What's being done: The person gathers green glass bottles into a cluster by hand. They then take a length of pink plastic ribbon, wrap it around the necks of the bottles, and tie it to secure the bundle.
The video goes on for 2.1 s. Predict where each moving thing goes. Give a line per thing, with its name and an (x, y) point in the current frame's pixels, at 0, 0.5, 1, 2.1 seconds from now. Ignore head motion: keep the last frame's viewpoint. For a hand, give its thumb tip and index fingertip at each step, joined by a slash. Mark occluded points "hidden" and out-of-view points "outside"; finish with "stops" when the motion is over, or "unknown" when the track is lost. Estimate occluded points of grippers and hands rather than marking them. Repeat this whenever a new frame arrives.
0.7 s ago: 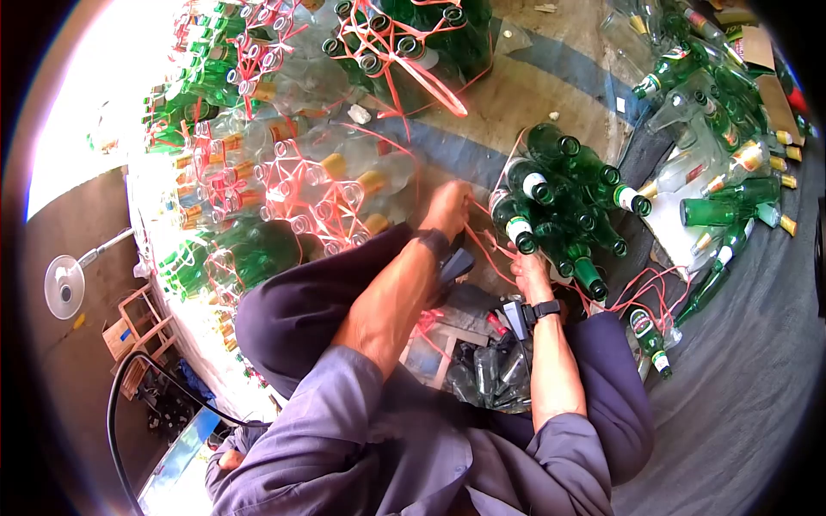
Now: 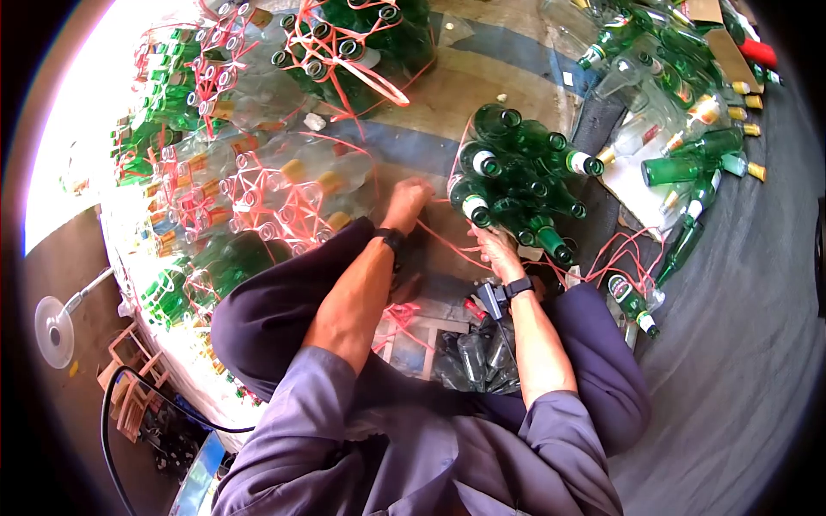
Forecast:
pink plastic ribbon: (461, 252) (458, 262) (459, 247) (481, 228)
left hand: (430, 189)/(432, 192) (426, 191)/(430, 192) (419, 195)/(420, 195) (457, 181)/(449, 189)
right hand: (475, 217)/(470, 226) (485, 241)/(493, 236) (487, 239)/(488, 224) (495, 230)/(486, 220)

